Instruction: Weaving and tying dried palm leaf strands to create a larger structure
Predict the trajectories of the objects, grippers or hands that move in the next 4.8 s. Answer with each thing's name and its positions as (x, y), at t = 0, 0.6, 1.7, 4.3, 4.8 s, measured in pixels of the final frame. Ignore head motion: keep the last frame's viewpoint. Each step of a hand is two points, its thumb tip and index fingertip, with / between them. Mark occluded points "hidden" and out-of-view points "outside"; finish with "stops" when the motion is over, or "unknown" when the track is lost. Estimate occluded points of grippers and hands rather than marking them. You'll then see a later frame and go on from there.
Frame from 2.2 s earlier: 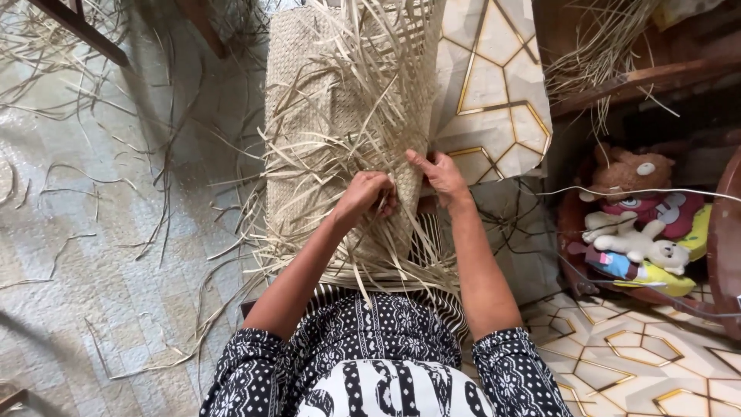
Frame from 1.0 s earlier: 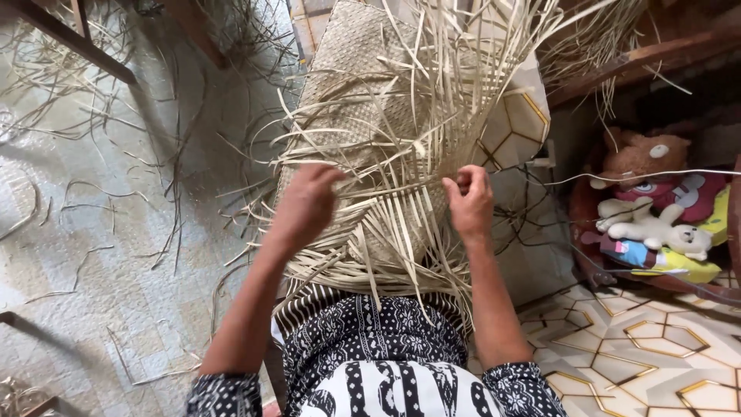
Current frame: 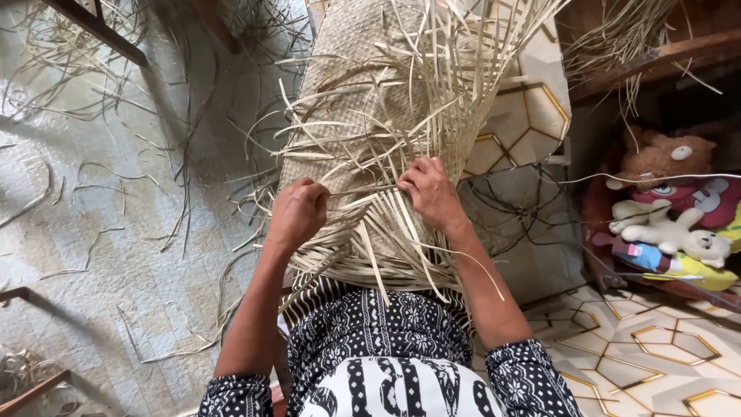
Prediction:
long dried palm leaf strand: hidden hidden hidden (269, 226) (412, 218)
left hand: (324, 198)/(329, 201) (359, 182)/(367, 175) (420, 206)/(425, 203) unknown
right hand: (399, 186)/(403, 186) (469, 217)/(467, 213) (487, 228)/(489, 224) (476, 244)/(475, 247) (527, 217)/(529, 218)

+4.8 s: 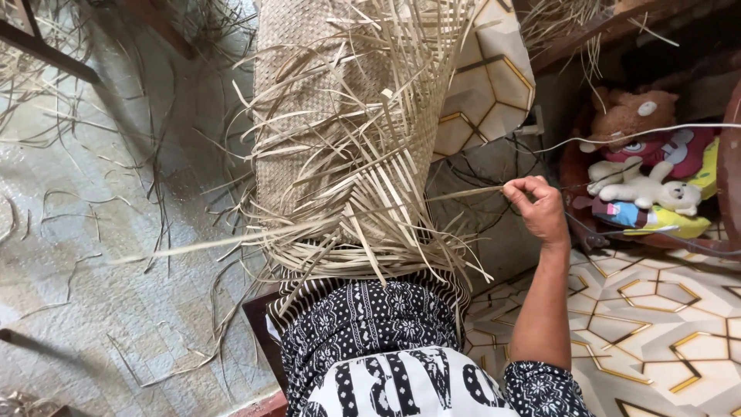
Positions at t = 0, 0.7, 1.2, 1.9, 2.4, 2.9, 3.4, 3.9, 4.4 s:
long dried palm leaf strand: (388, 205) (392, 201) (373, 164) (432, 138) (426, 141) (425, 143) (425, 143) (406, 139) (389, 158)
right hand: (501, 189)/(503, 190) (396, 204)/(399, 203) (403, 165)/(400, 152) (426, 137)/(428, 132) (425, 136)/(424, 134) (428, 137)/(427, 133) (425, 140)/(426, 137) (412, 146)/(408, 136) (402, 156)/(400, 151)

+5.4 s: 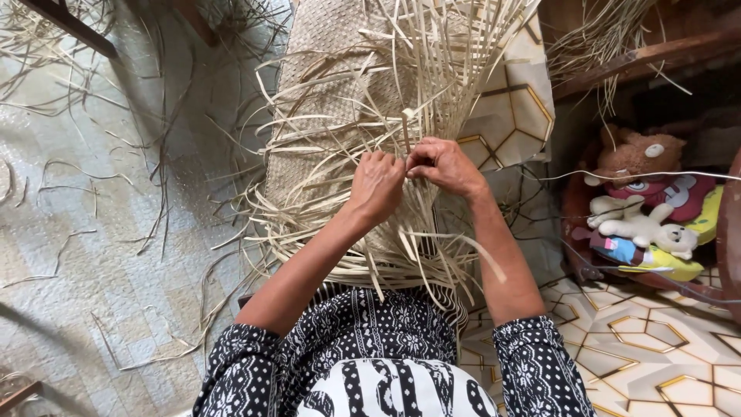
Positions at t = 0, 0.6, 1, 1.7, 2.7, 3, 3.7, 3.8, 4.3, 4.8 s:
long dried palm leaf strand: (405, 169) (392, 174) (389, 175) (383, 177) hidden hidden hidden hidden hidden hidden
left hand: (393, 183)/(394, 179) (369, 184)/(372, 179) (370, 186)/(366, 183) (364, 188)/(361, 187) (369, 202)/(373, 203) (373, 200)/(374, 199) (381, 203)/(380, 202) (377, 200)/(378, 198) (378, 197)/(380, 197) (385, 201)/(383, 198)
right hand: (407, 177)/(410, 170) (403, 177)/(405, 171) (403, 178)/(405, 171) (400, 175)/(402, 169) (373, 195)/(379, 193) (398, 212)/(400, 210) (396, 182)/(392, 179) (396, 183)/(395, 178) (382, 209)/(388, 210) (392, 197)/(390, 204)

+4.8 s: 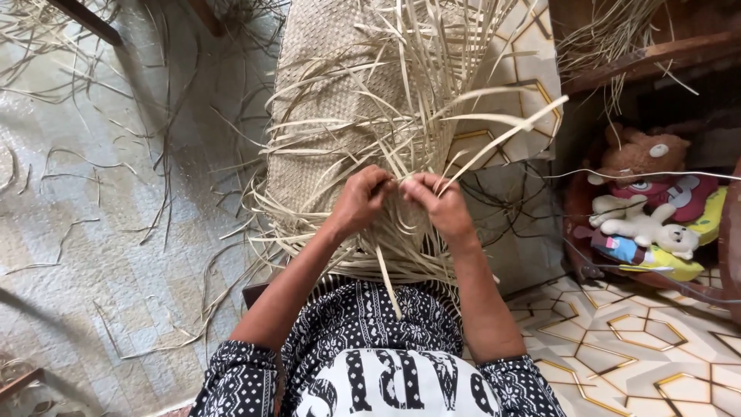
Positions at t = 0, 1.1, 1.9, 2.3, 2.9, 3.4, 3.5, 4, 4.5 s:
left hand: (392, 192)/(390, 189) (392, 199)/(397, 194) (403, 192)/(397, 195) (397, 185)/(394, 191) (402, 186)/(394, 191) (406, 187)/(402, 191) stops
right hand: (401, 188)/(398, 195) (396, 183)/(402, 190) (404, 183)/(403, 187) (408, 172)/(406, 166) (420, 195)/(426, 202) (403, 192)/(409, 199) (411, 185)/(412, 191) (408, 170)/(409, 164) (405, 185)/(418, 188)

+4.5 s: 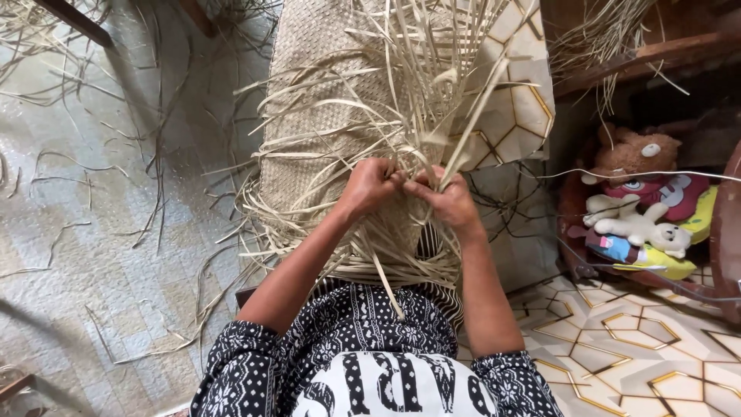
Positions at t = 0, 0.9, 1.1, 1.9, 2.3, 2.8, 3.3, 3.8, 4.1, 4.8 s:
left hand: (400, 183)/(395, 190) (406, 180)/(401, 181) (404, 180)/(400, 180) (407, 172)/(401, 175) (408, 180)/(406, 181) (411, 180)/(408, 180) (402, 175)/(400, 181) (408, 178)/(411, 176) (411, 182)/(409, 181) (411, 173)/(411, 175)
right hand: (397, 187)/(410, 190) (404, 166)/(408, 160) (403, 170)/(407, 164) (413, 187)/(419, 191) (417, 185)/(417, 187) (417, 167)/(418, 154) (402, 185)/(414, 185) (415, 172)/(419, 174) (414, 170)/(421, 158) (421, 161)/(421, 150)

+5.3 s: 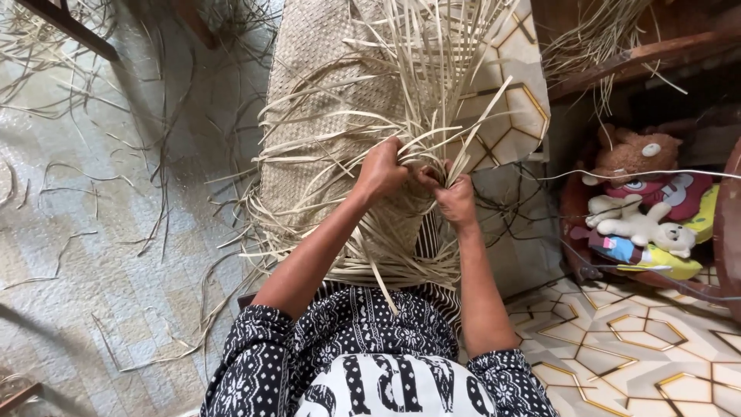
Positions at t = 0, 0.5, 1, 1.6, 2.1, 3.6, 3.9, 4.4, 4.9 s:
left hand: (405, 171)/(406, 158) (413, 175)/(412, 160) (410, 176)/(414, 165) (381, 122)/(384, 120) (237, 62)/(244, 70) (354, 195)/(351, 194) (354, 197)/(352, 196) (349, 200)/(350, 204) (364, 181)/(367, 171)
right hand: (408, 179)/(420, 172) (433, 252)/(446, 216) (376, 248)/(390, 194) (429, 253)/(429, 249) (475, 319)/(471, 306) (391, 170)/(401, 158) (401, 154)/(399, 151) (367, 195)/(368, 196) (392, 164)/(384, 155)

